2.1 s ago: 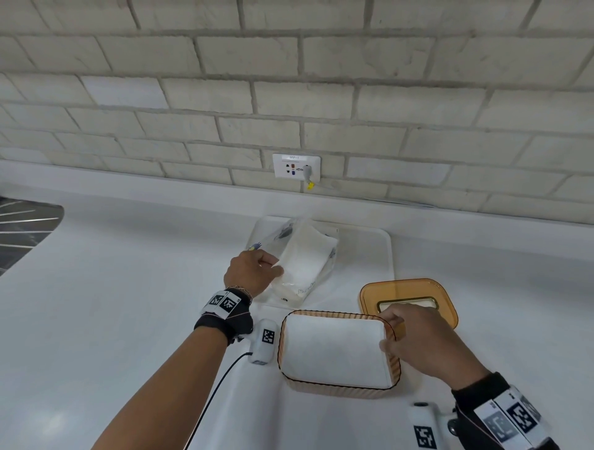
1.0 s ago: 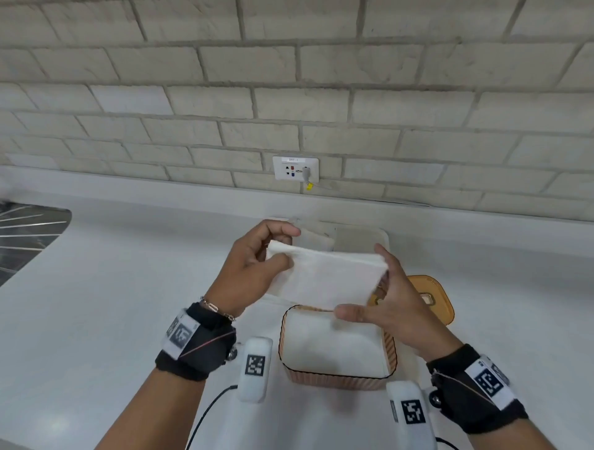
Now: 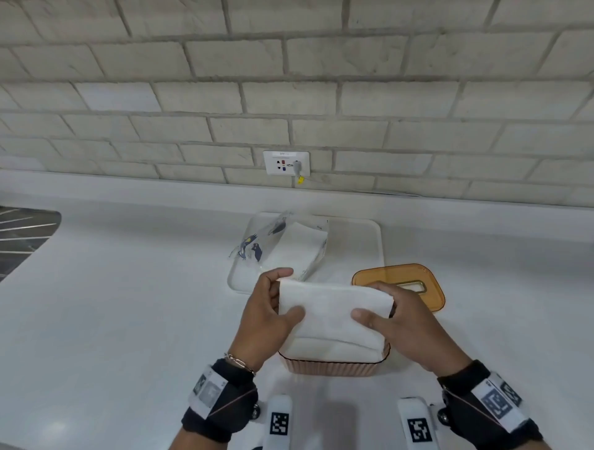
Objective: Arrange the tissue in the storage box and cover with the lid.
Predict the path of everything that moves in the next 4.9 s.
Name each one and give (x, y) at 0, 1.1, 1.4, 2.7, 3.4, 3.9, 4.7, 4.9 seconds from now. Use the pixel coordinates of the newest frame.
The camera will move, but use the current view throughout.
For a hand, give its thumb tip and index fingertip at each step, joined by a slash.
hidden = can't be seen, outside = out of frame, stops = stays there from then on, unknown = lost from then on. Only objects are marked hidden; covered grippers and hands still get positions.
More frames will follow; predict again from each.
orange ribbed storage box: (334, 351) (334, 351) (334, 351) (334, 351) (351, 347) (447, 376) (571, 389) (571, 389)
stack of white tissues: (334, 317) (334, 329) (333, 329) (330, 331) (352, 334) (428, 356) (480, 363) (481, 361)
clear plastic tissue pack: (286, 247) (286, 247) (286, 247) (262, 237) stops
left hand: (300, 309)/(290, 273) (309, 343)/(305, 310) (304, 349)/(310, 317) (273, 265)/(277, 247) (326, 361)/(337, 333) (412, 390)/(428, 382) (465, 381)/(469, 338) (462, 367)/(457, 351)
right hand: (353, 309)/(354, 295) (360, 345)/(356, 299) (357, 351)/(353, 301) (375, 319)/(367, 297) (391, 323)/(378, 303) (477, 343)/(459, 332) (497, 378)/(465, 337) (502, 378)/(469, 343)

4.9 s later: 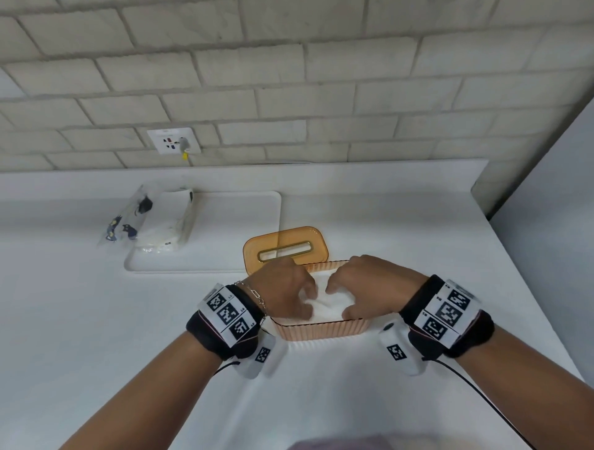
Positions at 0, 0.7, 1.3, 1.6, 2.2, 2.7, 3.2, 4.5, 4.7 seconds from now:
orange slotted lid: (286, 250) (286, 250) (286, 250) (286, 250) (286, 250) (286, 250) (286, 250) (334, 269) (323, 278)
stack of white tissues: (324, 301) (324, 295) (323, 295) (322, 295) (323, 293) (322, 288) stops
left hand: (312, 308)/(315, 296) (321, 295)/(320, 279) (309, 288)/(309, 288) (314, 288)/(311, 290) (300, 294)/(300, 291) (350, 311)/(328, 279) (346, 332)/(333, 290) (344, 331)/(336, 294) (339, 335)/(326, 289)
right hand: (342, 313)/(325, 288) (335, 280)/(333, 284) (339, 289)/(336, 287) (331, 297)/(332, 290) (338, 283)/(333, 279) (356, 297)/(341, 293) (340, 246)/(333, 235) (364, 320)/(350, 282) (355, 326)/(340, 289)

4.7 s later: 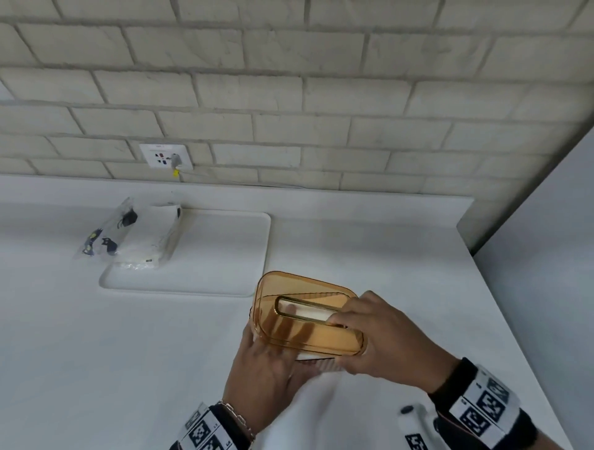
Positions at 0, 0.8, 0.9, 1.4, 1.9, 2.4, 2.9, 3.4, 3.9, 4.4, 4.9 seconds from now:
orange slotted lid: (307, 313) (299, 326) (299, 327) (307, 327) stops
left hand: (321, 374)/(310, 322) (258, 351)/(245, 315) (259, 350)/(243, 310) (297, 331)/(292, 323) (296, 320)/(294, 321) (319, 349)/(298, 332) (329, 342)/(303, 334) (325, 344)/(308, 330) (321, 339)/(297, 333) (317, 336)/(293, 329) (320, 345)/(303, 329)
right hand: (338, 369)/(324, 325) (325, 367)/(314, 323) (324, 370)/(313, 323) (313, 325)/(313, 312) (315, 320)/(313, 319) (325, 333)/(317, 326) (323, 331)/(318, 333) (324, 331)/(323, 339) (323, 330)/(329, 344) (322, 329)/(320, 338) (320, 323)/(317, 318)

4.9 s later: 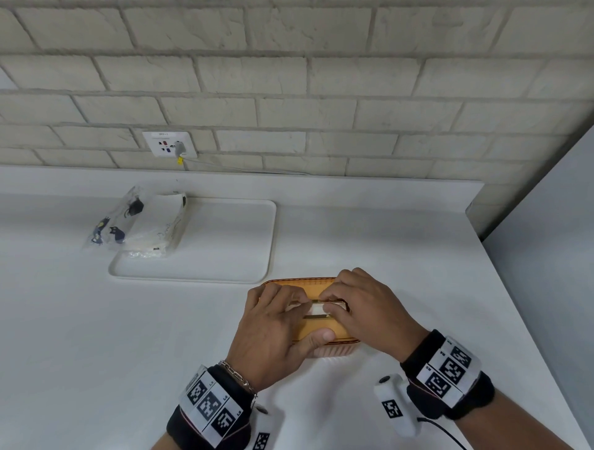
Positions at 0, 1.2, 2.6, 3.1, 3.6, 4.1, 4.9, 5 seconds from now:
left hand: (328, 328)/(310, 313) (299, 327)/(302, 325) (328, 330)/(314, 316) (325, 333)/(322, 315) (308, 320)/(302, 313) (308, 303)/(307, 298) (292, 291)/(296, 288) (283, 280)/(287, 280)
right hand: (326, 308)/(323, 303) (340, 319)/(332, 320) (338, 322)/(322, 317) (322, 314)/(314, 313) (318, 319)/(321, 321) (325, 309)/(317, 299) (335, 288)/(330, 286) (338, 286)/(332, 283)

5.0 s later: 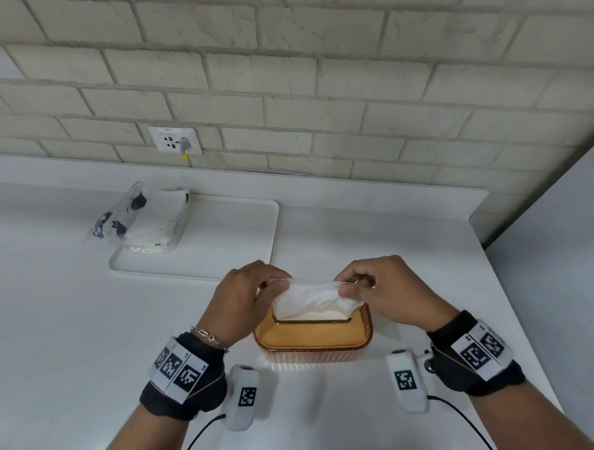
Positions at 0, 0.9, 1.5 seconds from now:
orange ribbed storage box: (314, 340) (332, 259) (321, 212)
orange slotted lid: (314, 320) (332, 241) (321, 200)
stack of white tissues: (314, 305) (333, 230) (322, 189)
left hand: (284, 282)/(289, 281) (305, 268)/(295, 237) (302, 212)/(292, 201)
right hand: (340, 290)/(334, 286) (365, 270)/(358, 253) (343, 217)/(346, 217)

